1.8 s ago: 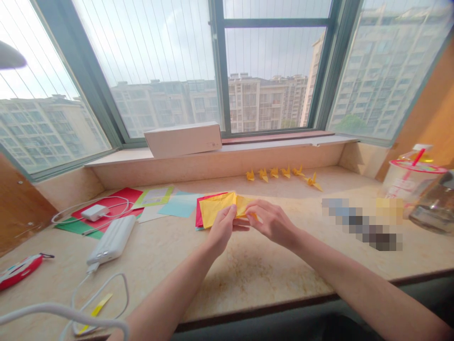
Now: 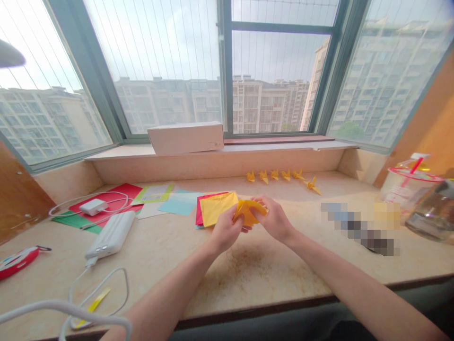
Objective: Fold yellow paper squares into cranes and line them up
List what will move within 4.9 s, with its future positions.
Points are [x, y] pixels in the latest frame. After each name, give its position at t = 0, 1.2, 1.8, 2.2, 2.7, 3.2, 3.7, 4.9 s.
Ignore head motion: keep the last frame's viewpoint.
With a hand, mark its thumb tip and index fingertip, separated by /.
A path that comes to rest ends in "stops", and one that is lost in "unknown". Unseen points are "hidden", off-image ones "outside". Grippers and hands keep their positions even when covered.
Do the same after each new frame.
partly folded yellow origami paper: [248, 212] [245, 211] [244, 214] [245, 214] [245, 208] [246, 209] [244, 210] [256, 200]
right hand: [252, 209]/[251, 204] [256, 217]/[252, 208] [257, 218]/[254, 218] [261, 218]/[259, 220] [265, 201]/[261, 191] [263, 202]/[260, 196] [263, 204]/[258, 200] [266, 193]/[263, 192]

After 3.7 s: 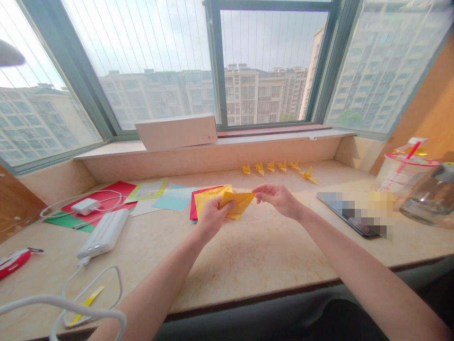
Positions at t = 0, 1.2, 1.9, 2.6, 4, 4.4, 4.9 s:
partly folded yellow origami paper: [237, 204] [249, 193] [229, 200] [237, 212] [237, 211] [235, 207] [247, 207]
left hand: [238, 201]/[239, 201] [241, 202]/[242, 211] [233, 197]/[236, 197] [241, 203]/[240, 204] [231, 197]/[240, 205] [228, 195]/[236, 200] [241, 205]/[239, 211]
right hand: [255, 196]/[251, 193] [259, 185]/[256, 185] [245, 211]/[237, 207] [245, 204]/[241, 204] [244, 211]/[233, 208] [242, 208]/[236, 207] [249, 200]/[249, 197]

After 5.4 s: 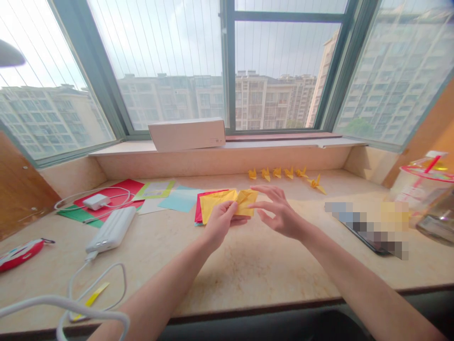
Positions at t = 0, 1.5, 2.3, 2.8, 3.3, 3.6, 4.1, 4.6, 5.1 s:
partly folded yellow origami paper: [245, 202] [253, 200] [250, 200] [247, 195] [249, 195] [252, 197] [254, 199] [248, 200] [247, 204]
left hand: [242, 202]/[247, 206] [257, 216]/[261, 208] [255, 210]/[257, 210] [247, 203]/[252, 207] [254, 210]/[257, 219] [259, 214]/[259, 223] [261, 217]/[263, 223] [256, 213]/[259, 217] [247, 205]/[256, 214]
right hand: [260, 210]/[249, 207] [259, 203]/[256, 204] [255, 202]/[256, 205] [256, 198]/[260, 190] [253, 201]/[257, 188] [250, 204]/[250, 206] [251, 203]/[255, 199] [251, 205]/[253, 194] [253, 209]/[246, 209]

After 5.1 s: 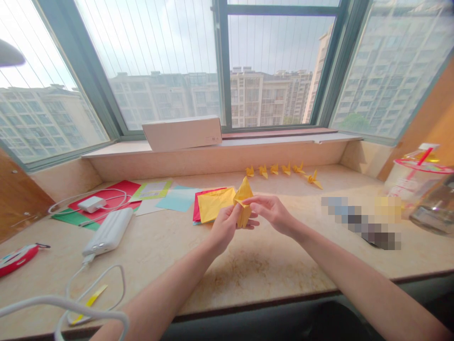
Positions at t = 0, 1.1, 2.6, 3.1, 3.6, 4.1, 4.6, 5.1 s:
left hand: [244, 203]/[254, 211] [246, 202]/[252, 211] [240, 205]/[249, 205] [231, 200]/[240, 195] [237, 201]/[246, 199] [240, 200]/[251, 203] [241, 202]/[248, 202] [246, 215]/[248, 214]
right hand: [250, 207]/[244, 207] [248, 203]/[249, 193] [256, 208]/[245, 209] [248, 220]/[237, 215] [248, 216]/[242, 216] [248, 207]/[251, 212] [248, 206]/[247, 208] [239, 227]/[240, 208]

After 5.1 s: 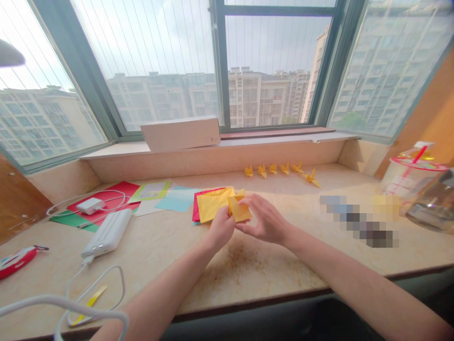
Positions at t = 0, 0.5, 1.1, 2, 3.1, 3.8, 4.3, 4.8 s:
partly folded yellow origami paper: [239, 207] [243, 204] [243, 206] [241, 215] [243, 217] [240, 205] [239, 200] [238, 209]
left hand: [245, 215]/[248, 213] [246, 208]/[250, 210] [247, 208]/[250, 214] [241, 207]/[240, 210] [242, 208]/[239, 207] [230, 198]/[231, 204] [230, 199]/[230, 194] [233, 199]/[233, 199]
right hand: [238, 227]/[239, 207] [254, 200]/[251, 197] [245, 207]/[245, 195] [244, 211]/[240, 202] [246, 210]/[244, 209] [259, 209]/[247, 203] [254, 206]/[250, 205] [256, 208]/[249, 213]

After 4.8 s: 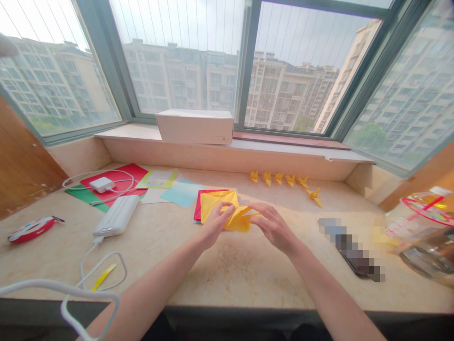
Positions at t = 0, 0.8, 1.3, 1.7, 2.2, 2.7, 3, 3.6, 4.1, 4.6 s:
partly folded yellow origami paper: [239, 219] [244, 216] [245, 220] [243, 218] [242, 214] [246, 216] [247, 217] [244, 221] [244, 221] [254, 200]
left hand: [236, 209]/[235, 206] [248, 225]/[245, 217] [246, 223]/[247, 220] [245, 222]/[245, 225] [244, 222]/[245, 218] [249, 222]/[248, 218] [247, 218]/[245, 225] [245, 215]/[242, 225] [244, 215]/[243, 222] [233, 204]/[235, 211]
right hand: [257, 222]/[249, 224] [251, 224]/[252, 220] [251, 230]/[246, 229] [249, 227]/[246, 229] [249, 218]/[254, 212] [252, 211]/[252, 207] [252, 211]/[252, 210] [252, 211]/[250, 216] [253, 211]/[250, 215] [268, 203]/[263, 202]

